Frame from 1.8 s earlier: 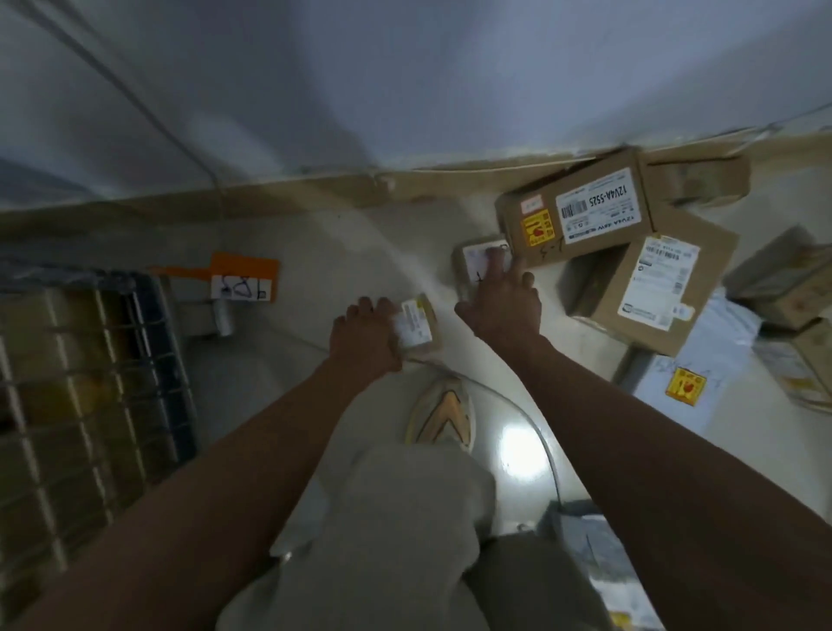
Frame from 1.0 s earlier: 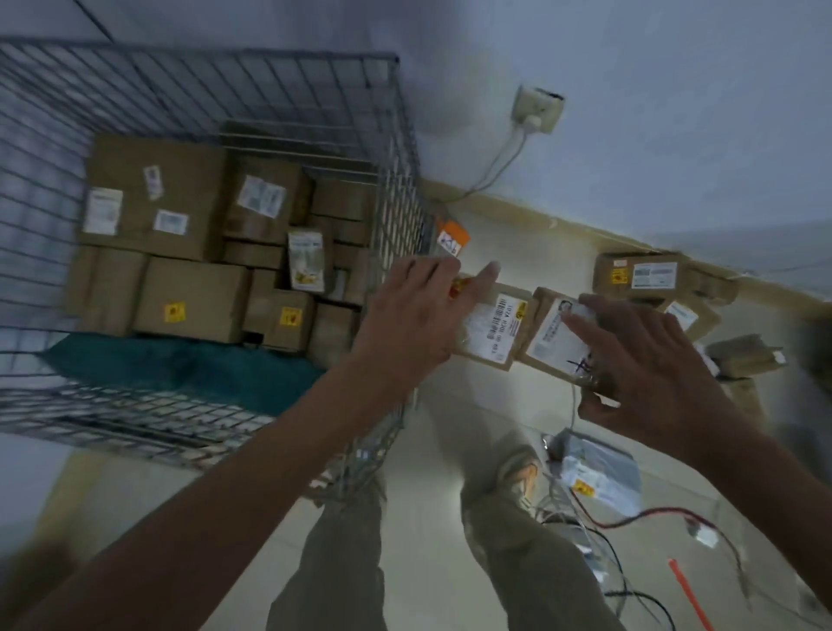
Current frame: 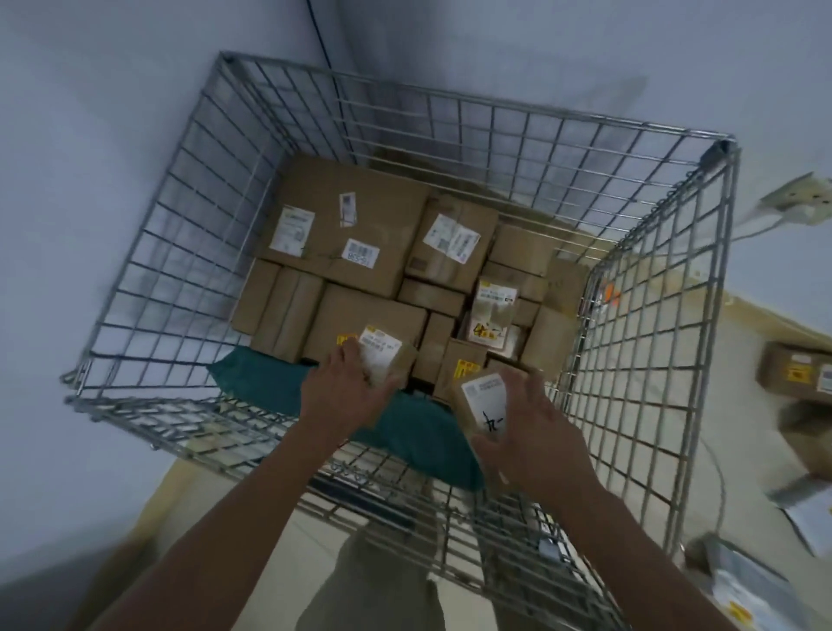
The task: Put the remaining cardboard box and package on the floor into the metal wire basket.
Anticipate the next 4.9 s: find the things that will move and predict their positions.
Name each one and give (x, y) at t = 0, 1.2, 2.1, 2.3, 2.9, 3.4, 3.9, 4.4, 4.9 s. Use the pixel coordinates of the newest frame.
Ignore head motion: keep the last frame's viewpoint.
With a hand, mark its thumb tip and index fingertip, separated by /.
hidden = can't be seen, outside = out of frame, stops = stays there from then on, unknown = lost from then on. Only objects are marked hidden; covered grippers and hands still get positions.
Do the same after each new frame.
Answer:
small box with white label and yellow-red sticker: (374, 360) (319, 315) stops
small box with handwritten white label: (489, 406) (359, 326) stops
flat cardboard box with barcode and fragile sticker: (799, 373) (799, 373) (799, 373) (799, 373) (799, 373) (825, 380) (800, 387) outside outside
medium cardboard box with large white label: (811, 440) (811, 440) (811, 440) (811, 440) (811, 440) (811, 440) outside outside outside
left hand: (403, 369)/(350, 343) (346, 338)/(348, 311) outside outside outside outside outside outside outside
right hand: (472, 432)/(498, 367) (367, 313)/(404, 303) outside outside outside outside outside outside outside

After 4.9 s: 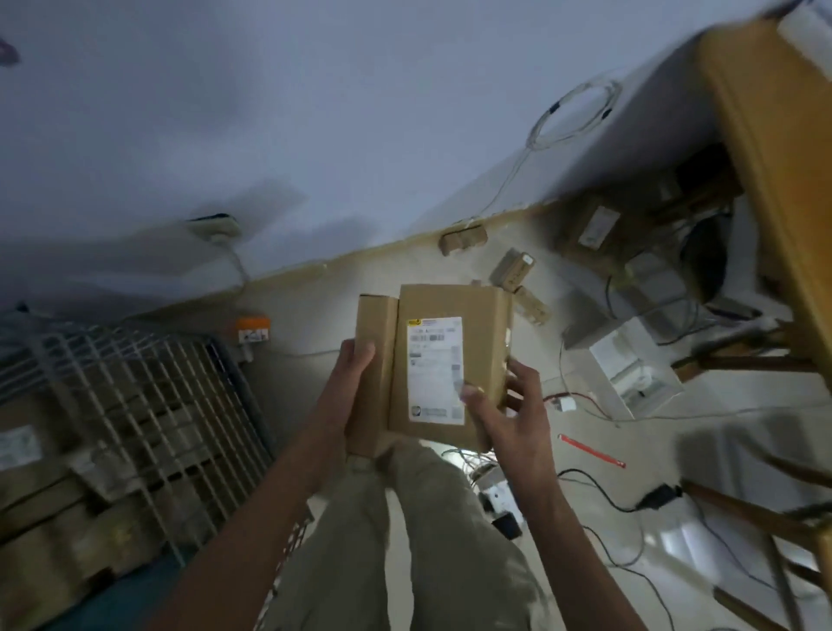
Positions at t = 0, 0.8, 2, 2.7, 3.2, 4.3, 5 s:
flat cardboard box with barcode and fragile sticker: (372, 371) outside outside outside outside stops
medium cardboard box with large white label: (449, 366) outside outside outside outside stops
left hand: (371, 340)/(380, 345) outside outside outside outside (406, 551)/(401, 517) (414, 406)/(411, 397)
right hand: (464, 389)/(501, 358) outside outside outside outside (455, 573)/(465, 566) (477, 406)/(502, 435)

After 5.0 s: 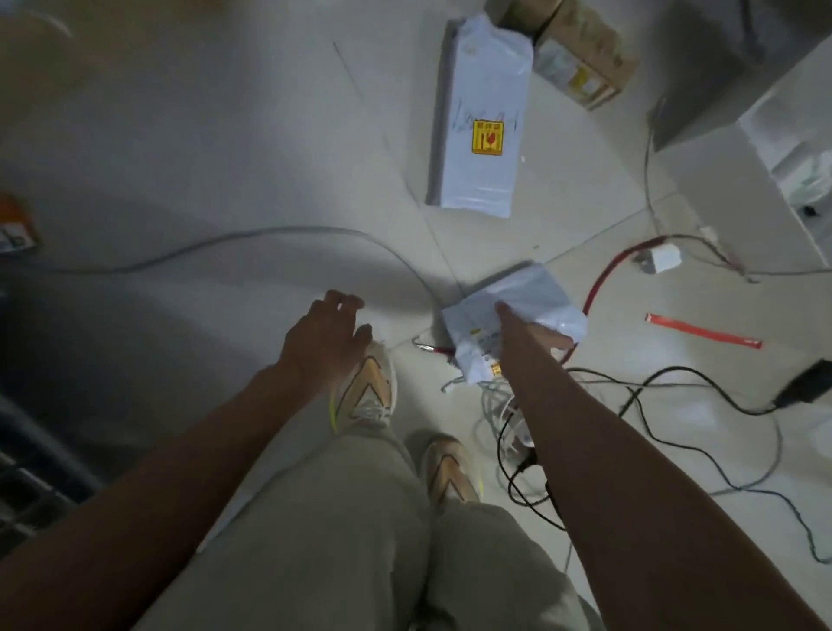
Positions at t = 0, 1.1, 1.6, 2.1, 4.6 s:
gray plastic mailer package: (510, 321) hidden hidden outside outside

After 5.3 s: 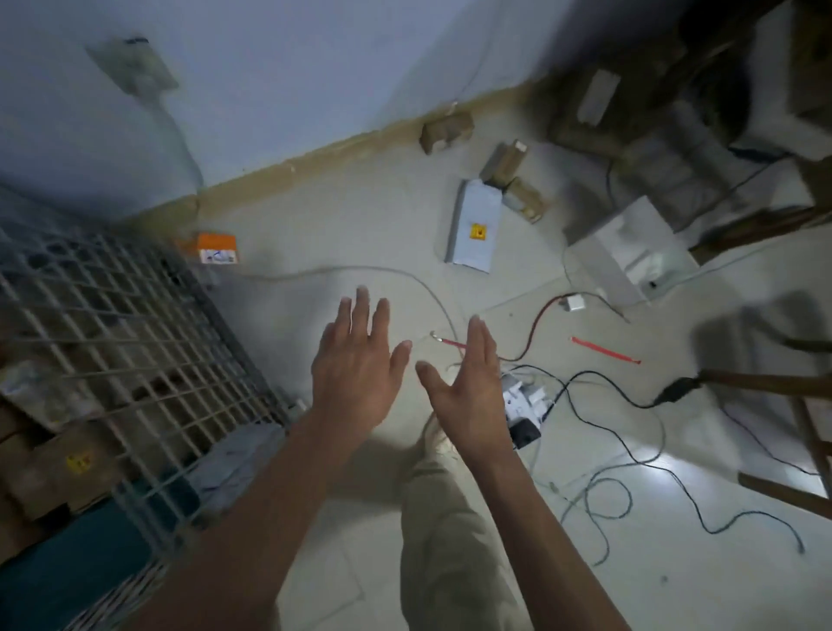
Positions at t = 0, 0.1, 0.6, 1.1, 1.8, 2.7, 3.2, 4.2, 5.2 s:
narrow box with handwriting and small white sticker: (507, 163) (507, 163) (507, 163) (507, 163) (515, 161) (426, 30) outside (158, 406) (196, 405)
narrow box with handwritten numbers: (524, 199) (524, 199) (524, 199) (524, 199) (548, 186) (476, 31) outside (7, 312) (37, 291)
left hand: (403, 336)/(377, 303) (438, 348)/(416, 324) (466, 310)/(448, 301) (495, 188)/(484, 188) (524, 167)/(507, 159) outside/(398, 21) outside (203, 416)/(156, 412) (218, 405)/(221, 405)
right hand: (418, 360)/(475, 318) (483, 374)/(517, 348) (601, 375)/(601, 381) (555, 209)/(569, 197) (545, 175)/(551, 182) outside outside outside (40, 297)/(42, 310)

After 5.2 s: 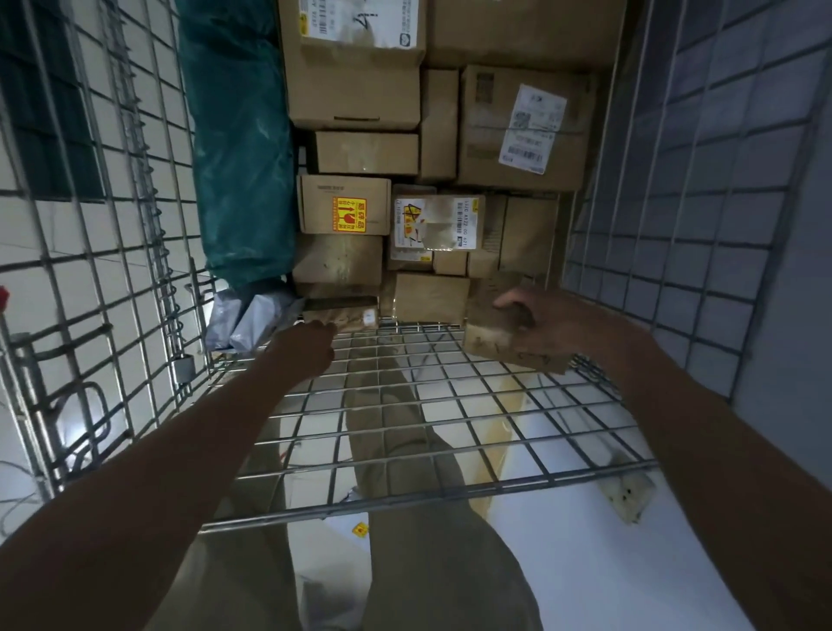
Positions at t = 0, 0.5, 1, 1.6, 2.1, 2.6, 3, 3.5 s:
narrow box with handwritten numbers: (514, 328) (500, 315) (505, 309) stops
small taped cardboard box with stickers: (456, 542) (456, 542) (456, 542) (456, 542) (456, 542) (456, 542) (454, 546) (432, 531)
left hand: (326, 348)/(327, 337) (336, 346)/(332, 337) (389, 350)/(376, 332) outside (315, 585)/(315, 547) (422, 597)/(434, 589) (436, 538)/(451, 550) (418, 543)/(442, 532)
right hand: (503, 344)/(499, 306) (506, 344)/(503, 312) (465, 353)/(472, 332) outside outside outside/(332, 629) outside outside

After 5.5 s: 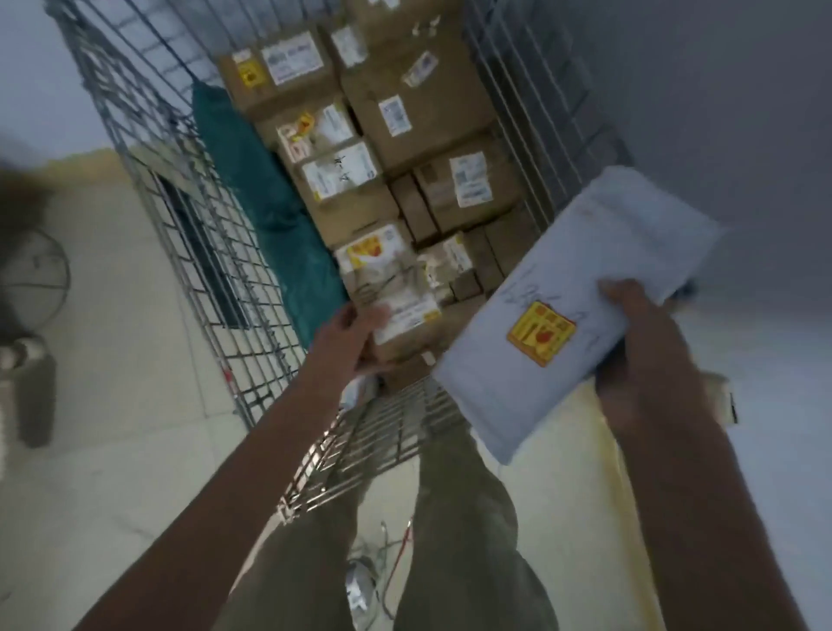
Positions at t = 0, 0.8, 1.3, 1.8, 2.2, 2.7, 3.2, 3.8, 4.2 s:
small taped cardboard box with stickers: (389, 286) (358, 334) (400, 349) (389, 347) (439, 416) hidden hidden hidden hidden
long white mailer with yellow fragile sticker: (572, 312) (439, 329) (448, 326) (448, 326) (448, 326) hidden hidden hidden hidden
left hand: (396, 308)/(386, 310) (366, 354)/(352, 347) (402, 372)/(392, 370) (388, 353)/(384, 358) (571, 528)/(605, 461) outside outside outside outside
right hand: (602, 285)/(592, 280) (433, 324)/(444, 331) (400, 356)/(401, 325) (427, 315)/(435, 306) (593, 515)/(632, 500) outside outside outside outside

